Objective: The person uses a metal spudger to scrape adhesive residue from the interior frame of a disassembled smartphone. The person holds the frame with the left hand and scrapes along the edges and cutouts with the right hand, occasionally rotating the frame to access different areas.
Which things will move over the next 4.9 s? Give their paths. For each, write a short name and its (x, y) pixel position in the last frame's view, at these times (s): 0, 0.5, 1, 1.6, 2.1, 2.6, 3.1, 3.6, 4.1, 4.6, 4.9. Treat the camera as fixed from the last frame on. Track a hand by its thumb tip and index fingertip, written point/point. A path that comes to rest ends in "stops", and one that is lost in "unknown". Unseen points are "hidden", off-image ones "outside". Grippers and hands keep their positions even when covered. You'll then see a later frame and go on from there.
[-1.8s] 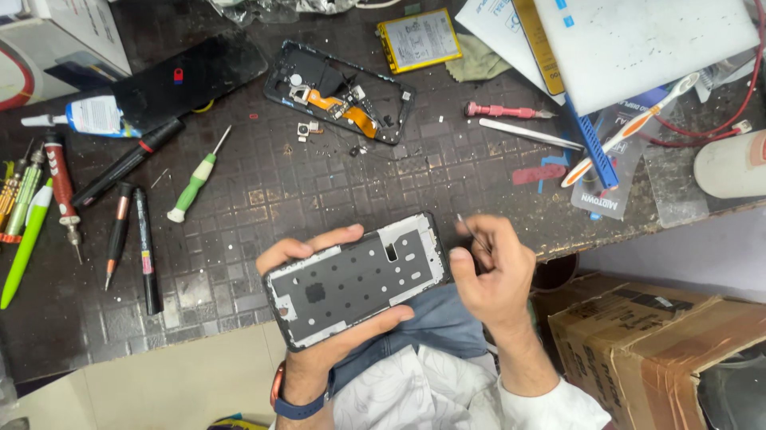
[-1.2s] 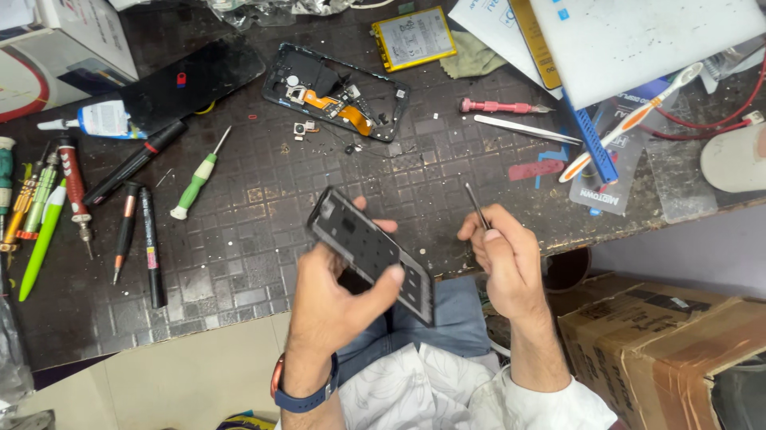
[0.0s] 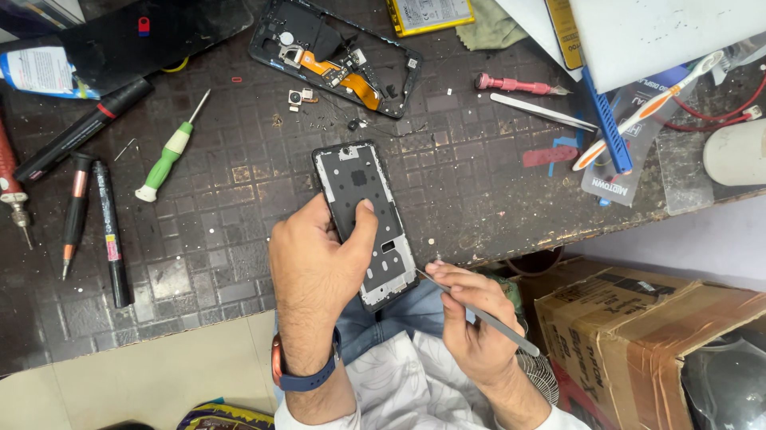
metal spudger: (478, 312) (455, 317) (470, 299) (469, 296) (463, 302) (447, 313) (443, 298) (451, 311) (451, 316) (439, 293) (451, 300)
right hand: (443, 290)/(458, 287) (431, 285)/(439, 286) (434, 272)/(454, 273) (435, 270)/(454, 272) (431, 271)/(448, 274) (421, 269)/(432, 276) (419, 259)/(428, 264) (424, 272)/(433, 276) (423, 278)/(433, 284) (414, 254)/(423, 258) (418, 263)/(438, 270)

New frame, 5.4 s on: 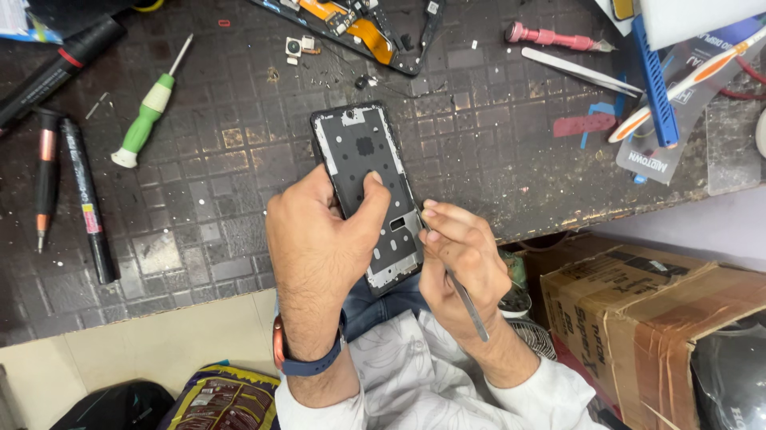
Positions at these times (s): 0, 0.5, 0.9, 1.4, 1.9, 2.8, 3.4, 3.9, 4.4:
black and silver phone frame: (370, 198) (371, 199) (372, 199) (372, 198) (370, 187) (371, 205) (373, 204) (373, 198) (383, 226)
metal spudger: (450, 274) (459, 273) (454, 271) (454, 272) (446, 243) (431, 184) (414, 38) (420, 53) outside
left hand: (375, 173)/(368, 183) (375, 174)/(368, 188) (376, 172)/(368, 188) (375, 173)/(368, 185) (377, 168)/(365, 182) (379, 173)/(362, 168) (372, 174)/(357, 172) (375, 178)/(361, 181) (385, 201)/(377, 211)
right hand: (425, 230)/(435, 239) (428, 231)/(447, 242) (426, 227)/(438, 237) (426, 224)/(438, 236) (461, 207)/(460, 207) (425, 178)/(424, 178) (401, 4)/(436, 9) (420, 59)/(425, 53) (489, 8)/(478, 26)

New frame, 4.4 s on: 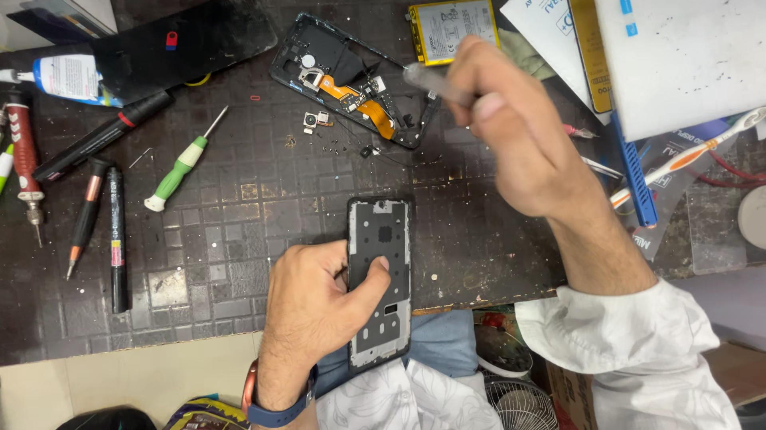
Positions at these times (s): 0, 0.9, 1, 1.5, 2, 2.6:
metal spudger: (455, 92) (495, 194) (496, 197) (494, 195) (485, 216) (486, 206)
right hand: (477, 110)/(470, 121) (471, 207)/(475, 188) (472, 209)/(476, 191) (471, 208)/(474, 192) (459, 215)/(468, 207) (457, 212)/(462, 200)

